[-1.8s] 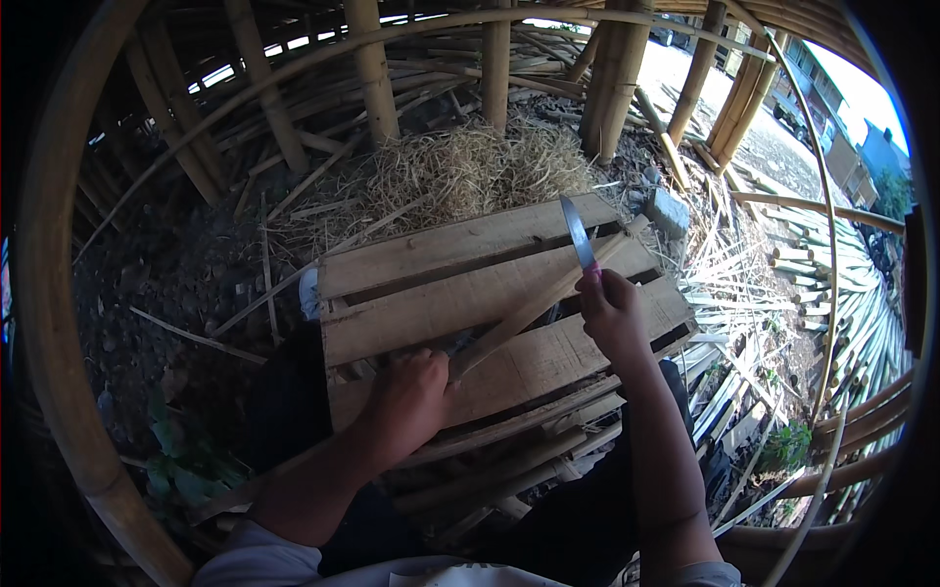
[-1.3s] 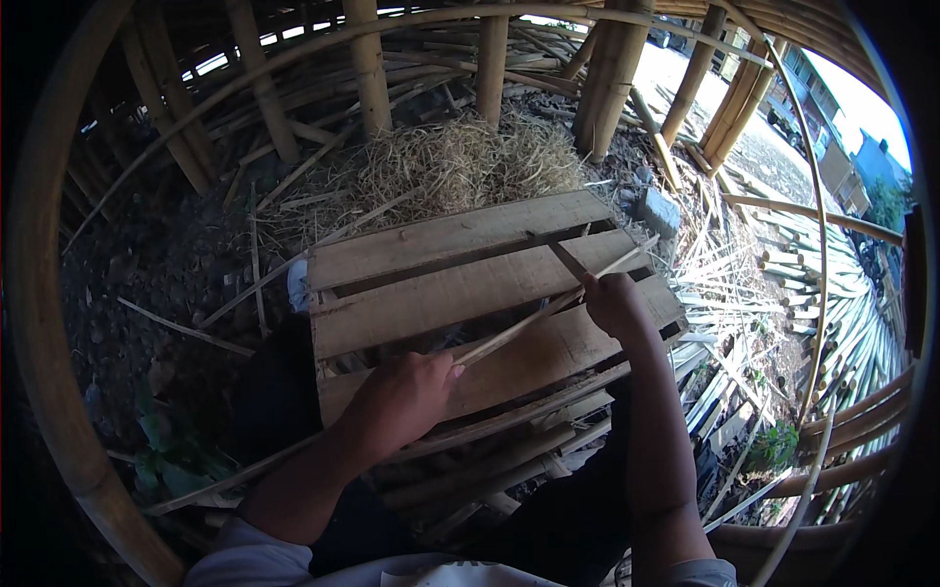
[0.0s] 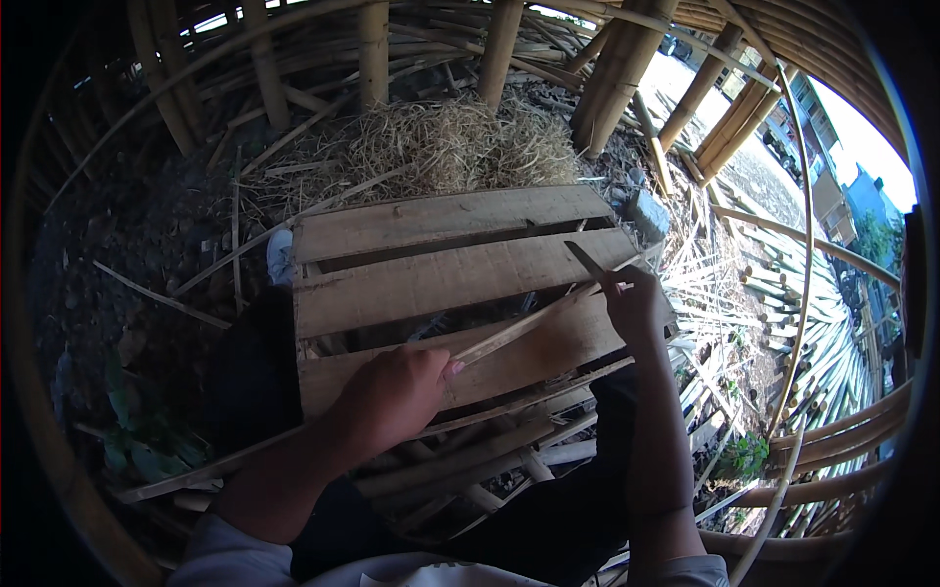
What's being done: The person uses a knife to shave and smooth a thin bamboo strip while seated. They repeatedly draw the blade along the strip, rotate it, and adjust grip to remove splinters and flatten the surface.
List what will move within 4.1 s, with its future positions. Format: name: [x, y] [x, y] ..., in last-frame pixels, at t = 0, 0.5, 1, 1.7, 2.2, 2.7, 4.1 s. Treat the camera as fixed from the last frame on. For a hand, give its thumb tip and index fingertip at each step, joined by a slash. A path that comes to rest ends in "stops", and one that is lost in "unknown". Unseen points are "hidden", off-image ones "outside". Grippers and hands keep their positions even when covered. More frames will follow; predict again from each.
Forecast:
knife with pink handle: [598, 273] [562, 287] [549, 301] [600, 255] [567, 258] [551, 262] [577, 249]
long thin bamboo strip: [458, 361] [454, 363] [455, 364] [446, 332] [436, 335] stops
left hand: [454, 366]/[430, 383] [457, 367]/[432, 380] [459, 374]/[433, 383] [445, 339]/[420, 352] [433, 343]/[413, 354] [434, 342]/[415, 355] [434, 350]/[413, 359]
right hand: [595, 280]/[598, 283] [586, 291]/[588, 297] [573, 304]/[574, 307] [607, 270]/[610, 275] [580, 259]/[581, 264] [568, 263]/[572, 270] [580, 254]/[583, 259]

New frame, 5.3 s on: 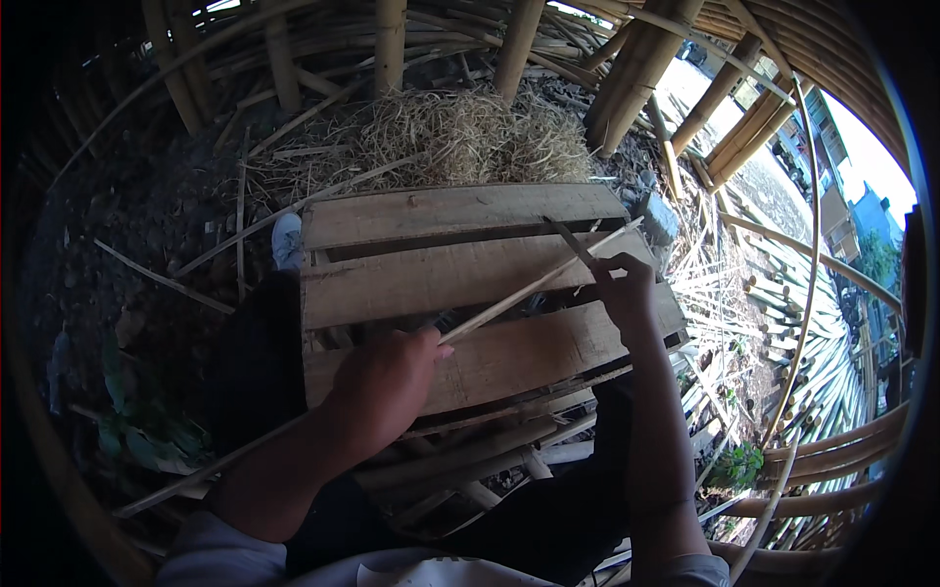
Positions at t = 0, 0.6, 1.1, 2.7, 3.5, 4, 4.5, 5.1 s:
knife with pink handle: [585, 257] [588, 255] [564, 262] [541, 270] [535, 278] [601, 245] [452, 334] [605, 335]
long thin bamboo strip: [446, 339] [465, 327] [457, 329] [454, 331] [459, 345] [487, 363] stops
left hand: [450, 346]/[426, 357] [459, 338]/[436, 348] [461, 339]/[438, 349] [462, 344]/[441, 347] [413, 501]/[538, 356] [505, 408]/[474, 282] [539, 550]/[497, 520] [580, 438]/[554, 320]
right hand: [595, 261]/[598, 270] [575, 262]/[579, 269] [564, 266]/[566, 276] [544, 292]/[551, 289] [543, 290]/[549, 296] [581, 274]/[579, 261] [530, 367]/[460, 343] [637, 426]/[573, 327]

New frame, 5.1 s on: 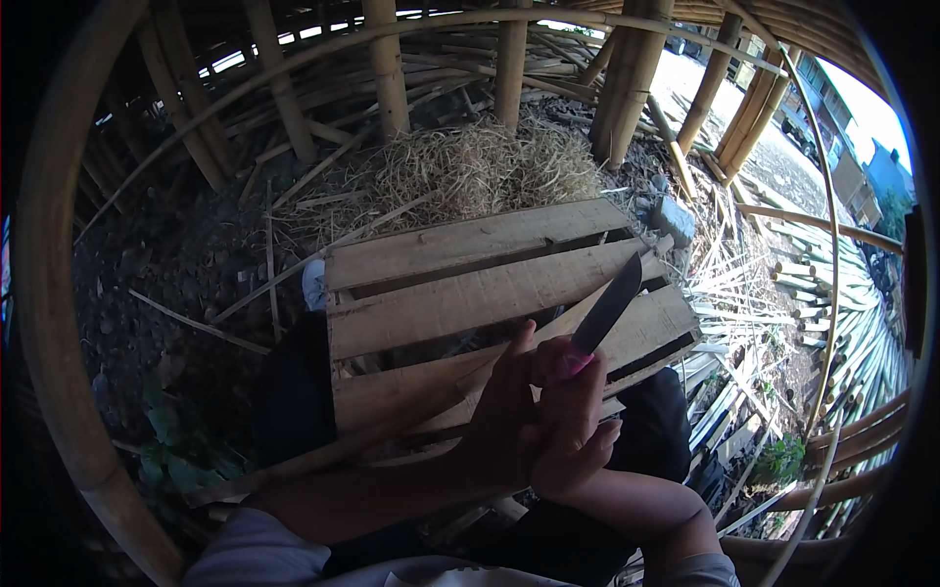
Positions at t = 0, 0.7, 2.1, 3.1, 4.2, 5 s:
knife with pink handle: [586, 339] [629, 255] [550, 297] [528, 315] [581, 258] [520, 292]
long thin bamboo strip: [477, 374] [477, 374] [457, 359] [449, 364] [431, 360] [425, 360]
left hand: [582, 440]/[544, 332] [478, 158]/[459, 197] [452, 370]/[443, 371] [459, 384]/[446, 377] [425, 375]/[403, 392] [420, 378]/[399, 397]
right hand: [620, 421]/[561, 336] [643, 278]/[621, 268] [553, 300]/[559, 308] [536, 334]/[546, 320] [588, 274]/[591, 270] [542, 292]/[549, 295]

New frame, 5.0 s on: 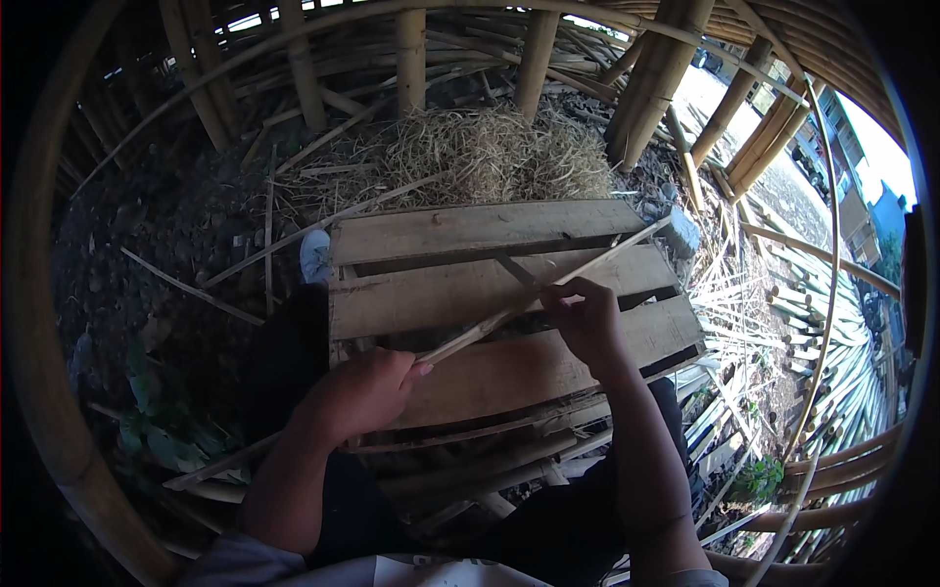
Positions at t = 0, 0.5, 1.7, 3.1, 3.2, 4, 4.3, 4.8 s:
knife with pink handle: [536, 285] [534, 295] [570, 278] [562, 271] [580, 269] [583, 287] [560, 291] [575, 276]
long thin bamboo strip: [444, 351] [445, 354] [444, 351] [466, 331] [501, 321] [541, 348] [521, 352] [522, 341]
left hand: [427, 366]/[402, 383] [427, 365]/[403, 383] [436, 365]/[410, 382] [503, 369]/[504, 320] [545, 332]/[555, 287] [483, 443]/[469, 418] [460, 436]/[443, 423] [478, 413]/[451, 399]
right hand: [559, 288]/[565, 292] [550, 293]/[554, 298] [553, 296]/[557, 301] [565, 276]/[566, 303] [583, 274]/[586, 304] [585, 295]/[585, 314] [572, 296]/[580, 307] [585, 279]/[592, 291]

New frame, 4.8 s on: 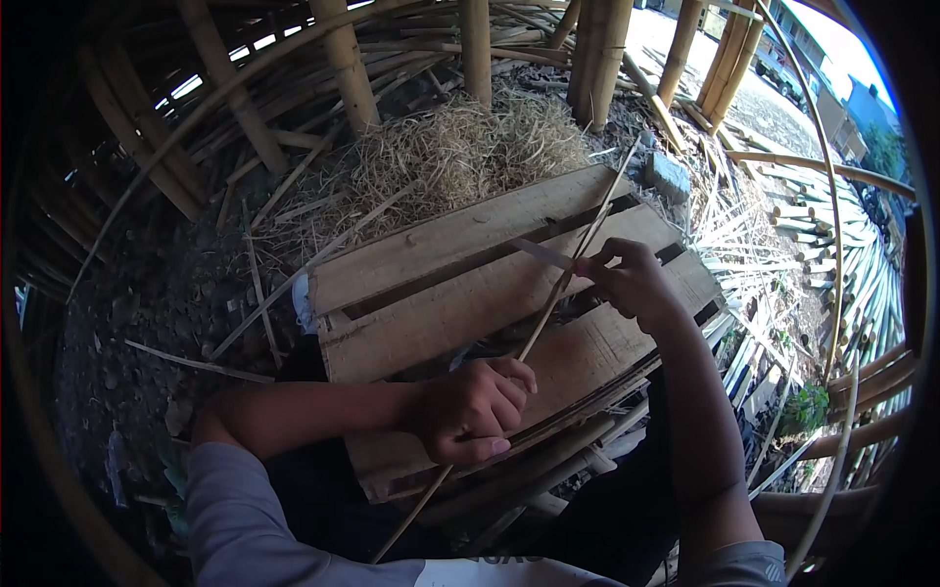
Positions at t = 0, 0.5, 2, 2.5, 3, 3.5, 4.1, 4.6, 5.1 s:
knife with pink handle: [567, 263] [587, 244] [562, 256] [546, 271] [561, 260] [561, 242] [549, 260] [555, 260] [576, 234]
long thin bamboo strip: [524, 354] [525, 355] [521, 358] [521, 349] [516, 346] [514, 326] [517, 332] stops
left hand: [496, 440]/[465, 431] [484, 468]/[456, 448] [492, 492]/[471, 472] [502, 444]/[466, 429] [528, 377]/[530, 316] [514, 348]/[514, 292] [513, 351]/[518, 293] [516, 349]/[517, 301] [512, 348]/[515, 290]
right hand: [579, 264]/[589, 273] [595, 246]/[605, 259] [553, 275]/[566, 298] [567, 268]/[581, 277] [569, 261]/[589, 267] [581, 247]/[596, 258] [564, 254]/[580, 262] [573, 245]/[587, 259] [584, 235]/[598, 249]

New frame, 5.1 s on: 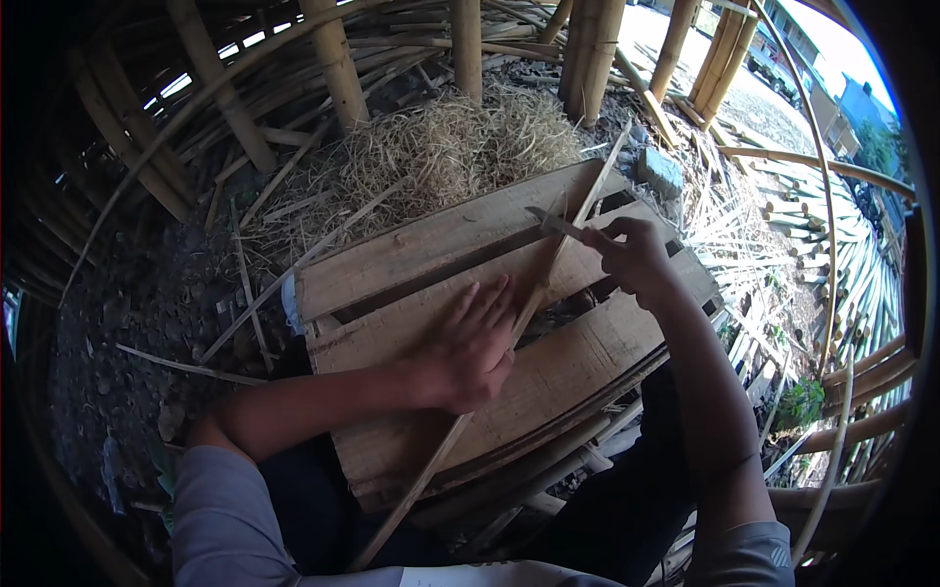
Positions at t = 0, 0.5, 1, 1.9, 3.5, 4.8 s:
knife with pink handle: [573, 232] [595, 210] [589, 222] [552, 249] [617, 242] [626, 240]
long thin bamboo strip: [517, 332] [521, 330] [525, 331] [527, 347] [526, 326] [534, 322]
left hand: [508, 349]/[511, 289] [513, 352]/[514, 295] [514, 355]/[514, 297] [512, 383]/[522, 319] [498, 355]/[506, 321] [499, 352]/[504, 314]
right hand: [581, 232]/[595, 247] [585, 225]/[600, 240] [580, 241]/[591, 254] [556, 275]/[583, 289] [641, 236]/[648, 251] [628, 243]/[643, 255]

